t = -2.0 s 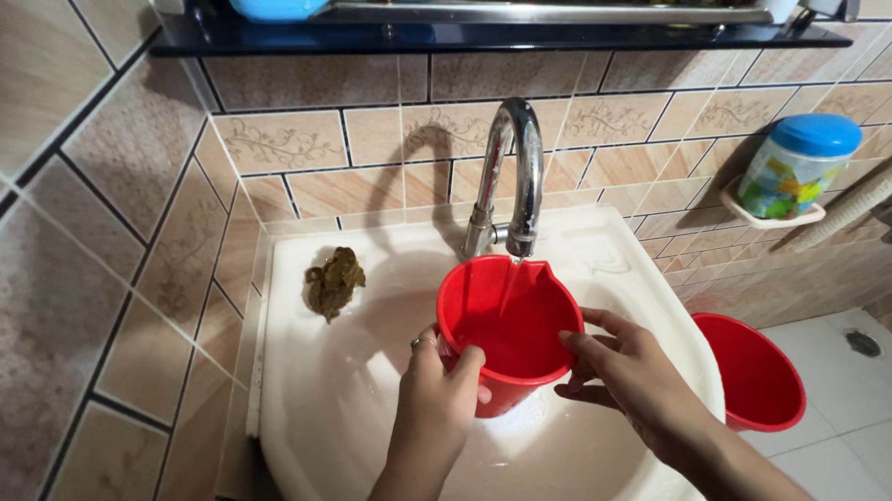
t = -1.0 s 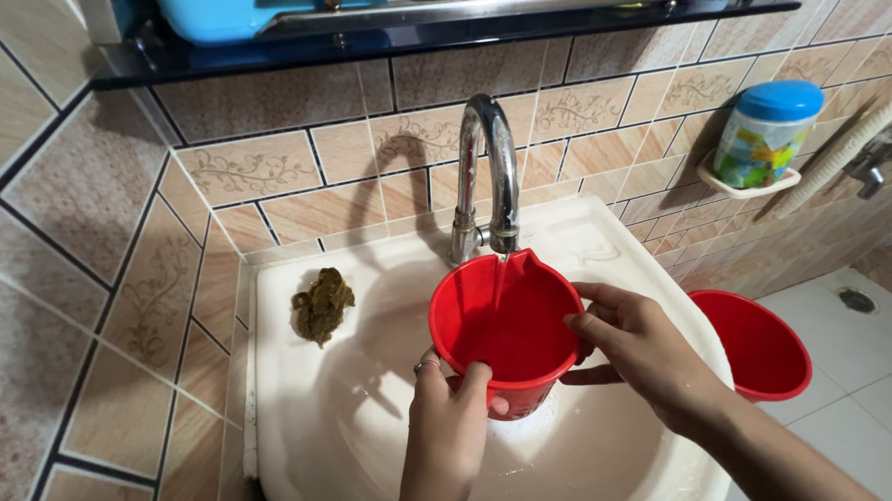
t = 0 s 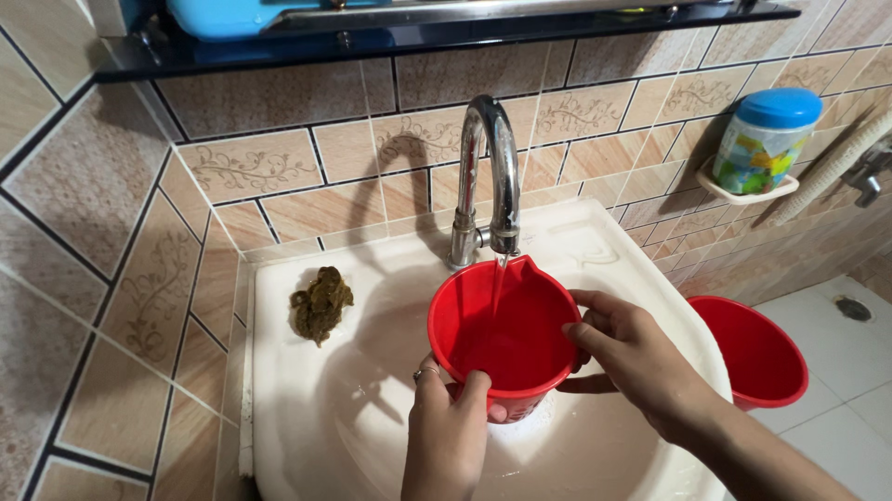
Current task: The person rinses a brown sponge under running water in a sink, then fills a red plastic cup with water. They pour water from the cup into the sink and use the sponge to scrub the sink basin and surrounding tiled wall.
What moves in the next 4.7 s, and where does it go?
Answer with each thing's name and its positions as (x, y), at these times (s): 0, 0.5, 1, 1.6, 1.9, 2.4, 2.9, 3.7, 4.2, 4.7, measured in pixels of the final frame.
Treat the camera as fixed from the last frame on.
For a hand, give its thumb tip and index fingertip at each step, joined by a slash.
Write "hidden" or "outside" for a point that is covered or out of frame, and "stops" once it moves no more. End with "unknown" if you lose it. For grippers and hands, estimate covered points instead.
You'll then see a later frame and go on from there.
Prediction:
red plastic mug with spout: (505, 334) (504, 337) (503, 340) (502, 342) (504, 341) (498, 340) (496, 349) (494, 354) (489, 356) (488, 360)
chrome faucet lever: hidden hidden hidden hidden hidden hidden hidden (498, 252) (502, 254) (504, 234)
left hand: (481, 368)/(453, 352) (480, 371)/(450, 354) (476, 374)/(445, 356) (476, 374)/(443, 356) (477, 372)/(452, 354) (467, 372)/(473, 382) (469, 382)/(465, 373) (470, 390)/(450, 370) (464, 391)/(446, 374) (463, 394)/(446, 378)
right hand: (563, 317)/(556, 301) (563, 319)/(555, 301) (561, 322)/(553, 308) (561, 325)/(554, 312) (562, 325)/(551, 307) (563, 318)/(551, 304) (563, 300)/(548, 283) (548, 246)/(533, 253) (538, 232)/(525, 236) (551, 217)/(528, 227)

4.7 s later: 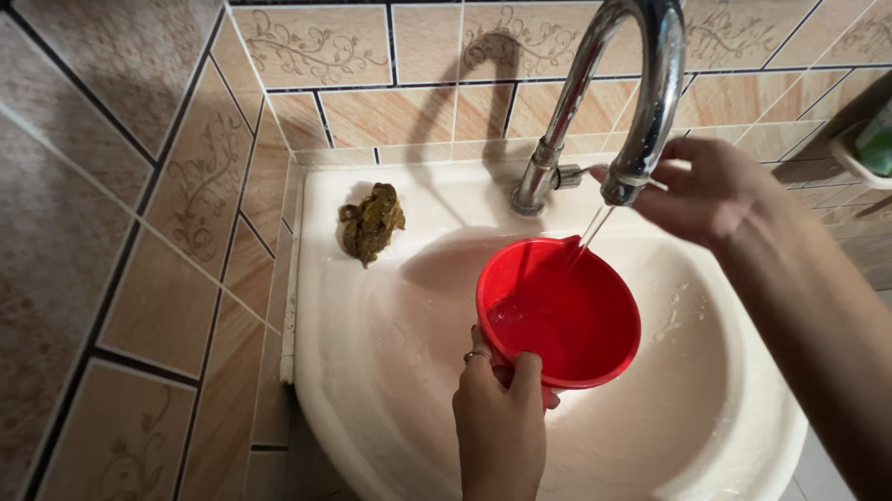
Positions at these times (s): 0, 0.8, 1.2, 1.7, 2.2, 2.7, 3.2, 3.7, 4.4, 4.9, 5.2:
red plastic mug with spout: (559, 315) (577, 325) (622, 358) (691, 377) (741, 322) (746, 275) (757, 292) (746, 309) (755, 286) (769, 279) (762, 261)
chrome faucet lever: (591, 171) hidden hidden (585, 140) stops
left hand: (528, 347)/(504, 324) (545, 353)/(540, 353) (578, 364)/(566, 372) (640, 389)/(620, 399) (703, 342)/(668, 330) (730, 303)/(688, 301) (735, 320)/(689, 311) (715, 326)/(671, 322) (720, 307)/(673, 304) (733, 286)/(683, 289) (728, 274)/(685, 282)
right hand: (660, 157)/(624, 167) (635, 321)/(620, 320) (699, 362)/(676, 339) (614, 344)/(609, 359) (598, 306)/(588, 308) (724, 48)/(664, 69) (662, 291)/(652, 308) (639, 256)/(646, 256) (673, 283)/(665, 301) (705, 206)/(736, 201) outside

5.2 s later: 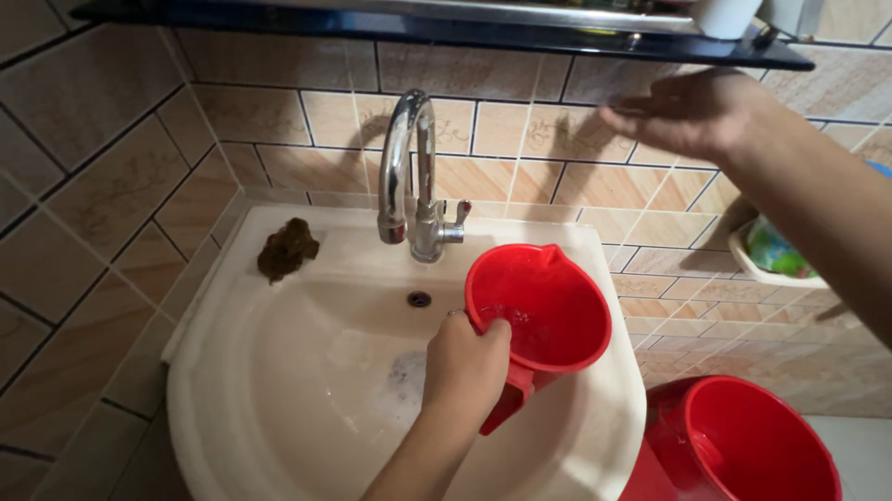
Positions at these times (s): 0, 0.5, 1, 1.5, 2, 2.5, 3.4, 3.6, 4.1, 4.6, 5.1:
red plastic mug with spout: (537, 316) (553, 329) (529, 330) (511, 317) (539, 334) (490, 329) (493, 347) (506, 349) (510, 348) (499, 345) (479, 354)
left hand: (497, 322)/(487, 330) (514, 336)/(498, 345) (493, 334)/(479, 338) (475, 330)/(464, 332) (496, 348)/(485, 340) (455, 347)/(448, 340) (459, 357)/(451, 351) (471, 361)/(460, 349) (480, 364)/(466, 354) (469, 365)/(454, 357) (450, 376)/(435, 367)
right hand: (675, 84)/(635, 95) (516, 356)/(517, 363) (504, 286)/(506, 292) (524, 205)/(498, 214) (480, 352)/(476, 361) (513, 241)/(499, 243) (471, 334)/(461, 337) (470, 357)/(464, 354) (468, 354)/(486, 351) (511, 112)/(472, 131) (522, 238)/(491, 229)

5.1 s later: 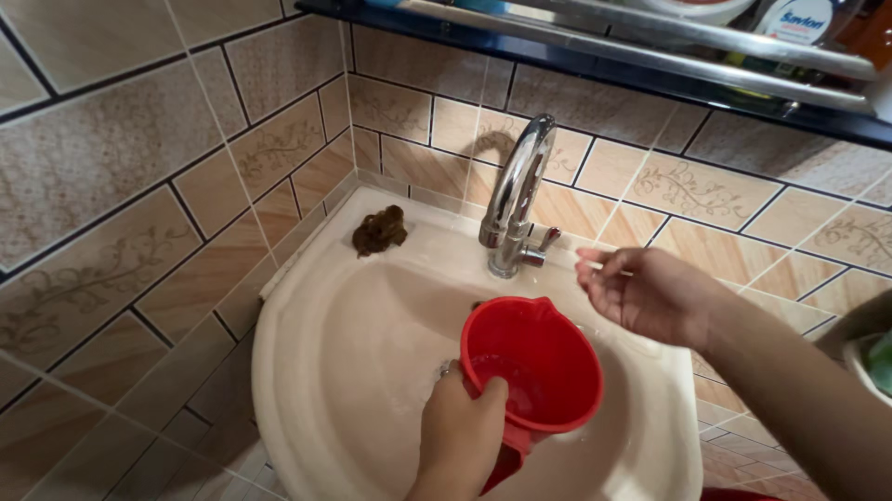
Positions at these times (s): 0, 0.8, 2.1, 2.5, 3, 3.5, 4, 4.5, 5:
red plastic mug with spout: (531, 370) (421, 363) (440, 379) (468, 368) (482, 366) (455, 364) (404, 358) (383, 318) (399, 312)
brown scrubbing sponge: (379, 231) (379, 231) (643, 340) stops
left hand: (499, 380)/(484, 370) (389, 377)/(384, 375) (404, 391)/(405, 382) (434, 384)/(435, 362) (452, 389)/(438, 361) (420, 385)/(414, 356) (361, 358)/(364, 335) (354, 320)/(367, 313) (367, 315)/(373, 308)
right hand: (603, 275)/(573, 259) (414, 252)/(409, 246) (659, 344)/(657, 321) (526, 320)/(508, 310) (425, 405)/(425, 405) (432, 371)/(427, 372) (389, 352)/(379, 354) (441, 298)/(442, 288) (425, 191)/(419, 175)

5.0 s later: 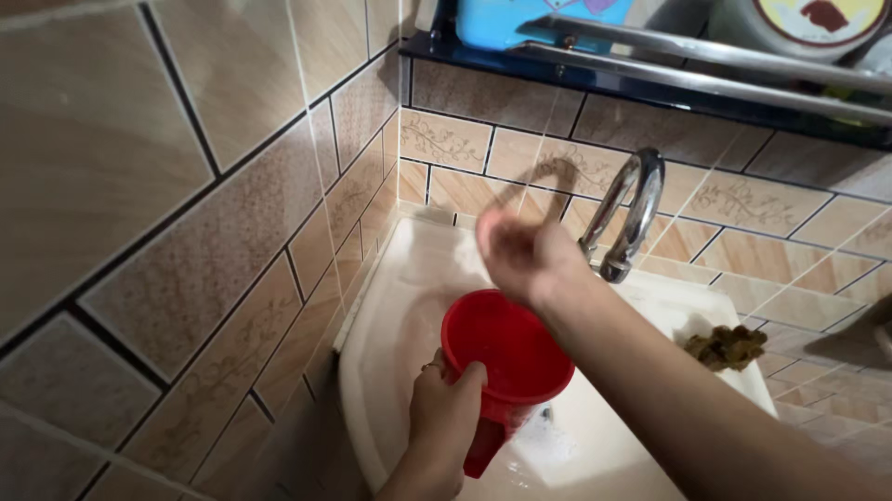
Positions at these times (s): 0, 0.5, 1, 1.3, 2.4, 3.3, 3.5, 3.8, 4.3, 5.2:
red plastic mug with spout: (506, 356) (511, 367) (523, 391) (496, 379) (510, 382) (530, 396) (528, 397) (496, 380) (489, 378) (528, 391)
left hand: (480, 365)/(468, 353) (482, 378)/(460, 357) (495, 399)/(465, 374) (471, 390)/(467, 371) (483, 390)/(472, 371) (495, 414)/(475, 384) (496, 409)/(480, 382) (475, 396)/(451, 381) (469, 403)/(443, 390) (498, 416)/(458, 381)
right hand: (509, 224)/(505, 209) (484, 384)/(491, 379) (477, 395)/(476, 401) (503, 348)/(511, 347) (489, 350)/(477, 365) (479, 403)/(471, 409) (483, 379)/(482, 377) (516, 342)/(523, 341) (445, 156)/(465, 155) (494, 416)/(492, 419)

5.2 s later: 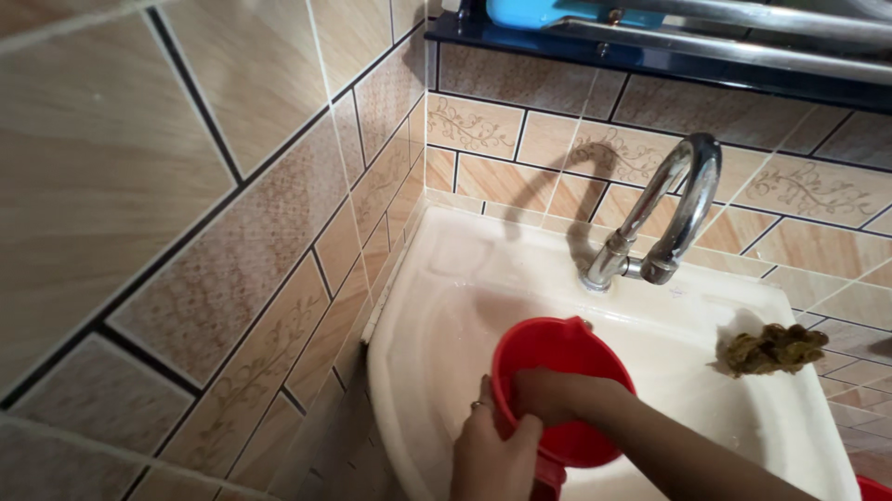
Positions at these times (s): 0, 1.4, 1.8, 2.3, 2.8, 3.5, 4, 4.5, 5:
red plastic mug with spout: (563, 394) (539, 374) (543, 383) (567, 404) (564, 401) (550, 390) (568, 401) (585, 416) (563, 395)
left hand: (531, 417)/(489, 377) (517, 402)/(469, 381) (518, 408)/(474, 382) (542, 427)/(496, 378) (540, 415)/(495, 379) (529, 415)/(481, 396) (543, 424)/(492, 385) (559, 435)/(524, 381) (539, 415)/(486, 381)
right hand: (524, 413)/(522, 416) (536, 120)/(505, 120) (532, 257)/(512, 233) (545, 409)/(542, 422) (527, 385)/(526, 387) (535, 224)/(512, 206) (539, 412)/(535, 418) (529, 404)/(523, 407) (581, 310)/(572, 306)

